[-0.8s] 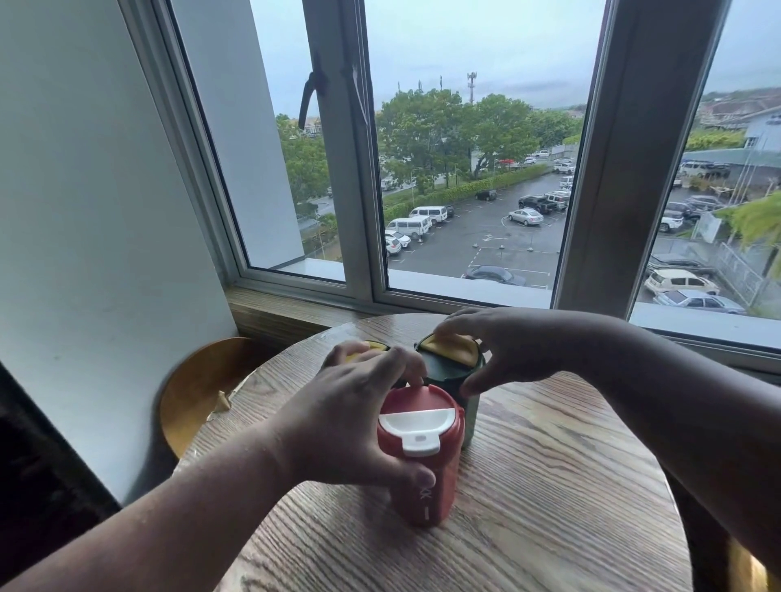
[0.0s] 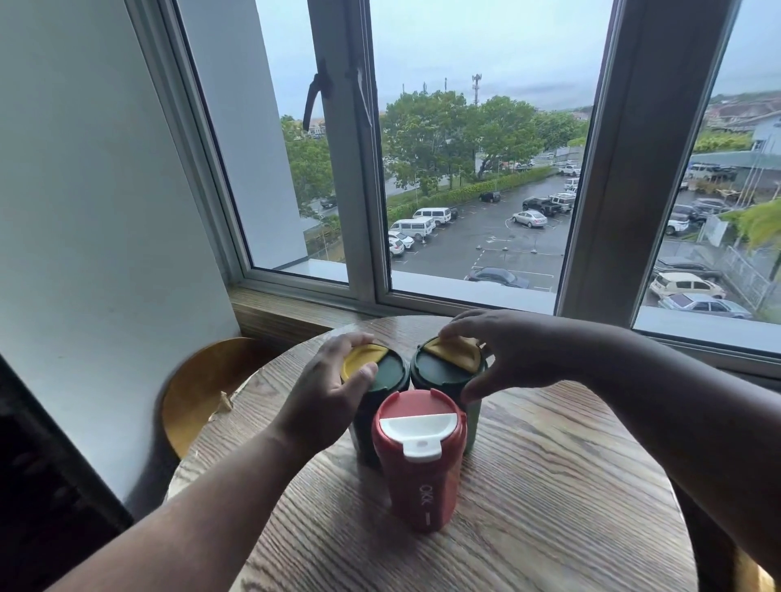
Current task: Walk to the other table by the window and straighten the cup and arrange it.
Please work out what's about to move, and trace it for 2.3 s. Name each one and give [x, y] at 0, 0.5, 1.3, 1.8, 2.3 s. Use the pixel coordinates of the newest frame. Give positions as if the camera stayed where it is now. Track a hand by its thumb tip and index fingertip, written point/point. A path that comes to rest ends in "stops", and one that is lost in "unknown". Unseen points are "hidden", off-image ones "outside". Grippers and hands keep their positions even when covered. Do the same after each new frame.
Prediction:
left hand: [373, 365]/[376, 338] [445, 486]/[438, 371] [360, 375]/[368, 344] unknown

